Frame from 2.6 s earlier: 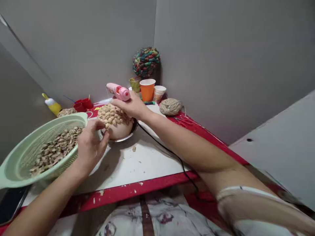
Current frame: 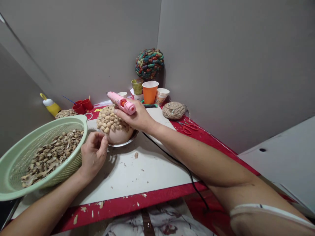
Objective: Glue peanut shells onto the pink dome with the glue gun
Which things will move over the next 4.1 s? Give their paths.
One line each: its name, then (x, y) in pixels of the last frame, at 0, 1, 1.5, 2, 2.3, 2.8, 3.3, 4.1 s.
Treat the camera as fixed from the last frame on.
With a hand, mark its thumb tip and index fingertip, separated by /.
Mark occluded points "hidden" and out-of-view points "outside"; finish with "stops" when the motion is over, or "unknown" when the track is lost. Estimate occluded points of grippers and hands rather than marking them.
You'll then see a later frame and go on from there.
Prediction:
pink hot glue gun: (122, 103) (122, 105) (122, 103) (147, 91) (162, 84) (166, 108) (159, 115) (135, 95)
left hand: (106, 137)/(104, 140) (104, 135)/(107, 136) (107, 142)/(105, 138) (119, 159)/(110, 172) (121, 164)/(117, 173) (125, 175)/(135, 174) (104, 144)/(89, 125) (103, 131)/(92, 117)

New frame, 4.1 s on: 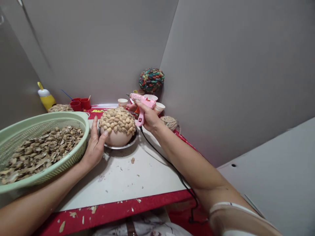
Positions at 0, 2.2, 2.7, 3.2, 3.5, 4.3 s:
pink hot glue gun: (143, 102) (148, 101) (152, 101) (174, 119) (175, 119) (168, 124)
right hand: (134, 98)/(132, 106) (139, 98)/(135, 106) (144, 96)/(140, 103) (167, 111)/(164, 121) (169, 113)/(164, 124) (159, 119)/(157, 130)

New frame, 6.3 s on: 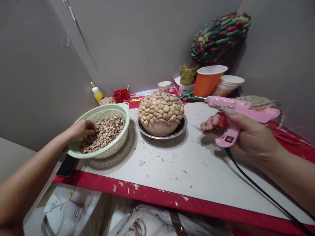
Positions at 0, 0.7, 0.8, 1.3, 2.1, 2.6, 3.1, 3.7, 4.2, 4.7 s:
pink hot glue gun: (238, 111) (237, 111) (236, 111) (236, 112) (236, 112) (237, 112) (242, 113) (247, 127) (225, 128) (242, 125)
peanut shell: hidden hidden hidden hidden hidden hidden (103, 116) (209, 133) (207, 135) (209, 137)
left hand: (97, 133)/(95, 132) (96, 124)/(96, 122) (91, 123)/(91, 119) (96, 132)/(97, 129) (91, 128)/(89, 128) (89, 135)/(88, 135) (106, 119)/(102, 116) (209, 137)/(201, 129) (215, 140)/(205, 133) (213, 140)/(203, 132)
right hand: (224, 112)/(215, 124) (220, 112)/(213, 125) (220, 112)/(214, 125) (220, 112)/(213, 126) (218, 112)/(212, 126) (220, 113)/(213, 127) (222, 114)/(212, 129) (221, 137)/(222, 137) (210, 137)/(217, 139) (216, 135)/(220, 138)

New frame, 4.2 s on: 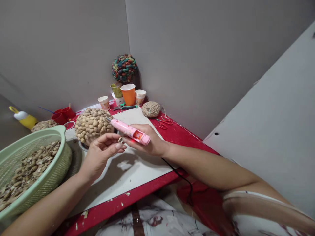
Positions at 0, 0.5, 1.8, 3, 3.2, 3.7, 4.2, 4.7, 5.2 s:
pink hot glue gun: (129, 132) (133, 128) (130, 130) (134, 125) (132, 132) (125, 156) (126, 163) (125, 164) (126, 158)
peanut shell: (121, 140) (119, 142) (122, 145) (127, 155) (114, 157) (93, 156) (95, 158) (96, 158) (98, 158)
left hand: (122, 144)/(120, 139) (119, 145)/(118, 139) (122, 146)/(115, 138) (126, 156)/(115, 152) (115, 160)/(105, 155) (91, 159)/(84, 156) (93, 161)/(85, 157) (95, 162)/(87, 157) (99, 161)/(91, 158)
right hand: (123, 141)/(128, 141) (123, 140)/(128, 140) (121, 146)/(126, 144) (124, 133)/(132, 138) (122, 140)/(131, 141) (118, 167)/(127, 161) (118, 174)/(126, 166) (118, 174)/(128, 166) (117, 169)/(128, 163)

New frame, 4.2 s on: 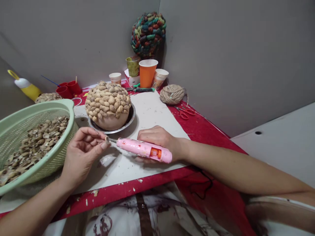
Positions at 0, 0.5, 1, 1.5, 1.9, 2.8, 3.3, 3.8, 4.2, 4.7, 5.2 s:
pink hot glue gun: (144, 150) (143, 150) (145, 144) (164, 54) (137, 113) (132, 125) (132, 124) (132, 124) (132, 124) stops
peanut shell: (107, 140) (109, 140) (111, 141) (114, 125) (109, 119) (106, 117) (106, 117) (106, 117) (105, 116) (103, 116) (103, 115)
left hand: (106, 144)/(96, 137) (108, 144)/(98, 138) (112, 144)/(102, 139) (116, 126)/(105, 123) (109, 121)/(98, 118) (106, 120)/(96, 116) (107, 120)/(96, 116) (107, 120)/(96, 116) (106, 120)/(94, 116) (104, 119)/(93, 116) (103, 119)/(92, 115)
right hand: (136, 162)/(143, 153) (136, 161)/(145, 153) (134, 155)/(146, 150) (149, 50)/(140, 79) (125, 122)/(132, 124) (122, 134)/(134, 132) (122, 132)/(134, 132) (122, 132)/(135, 132) (122, 131)/(135, 132) (121, 132)/(135, 132) (121, 134)/(135, 133)

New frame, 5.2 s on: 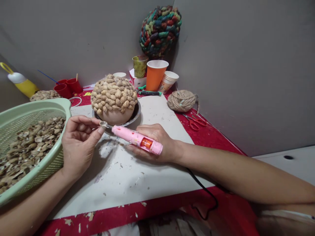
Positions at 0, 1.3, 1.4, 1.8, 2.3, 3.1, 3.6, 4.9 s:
peanut shell: (103, 123) (103, 123) (103, 123) (105, 126) (107, 128) (103, 125) (101, 125) (121, 153)

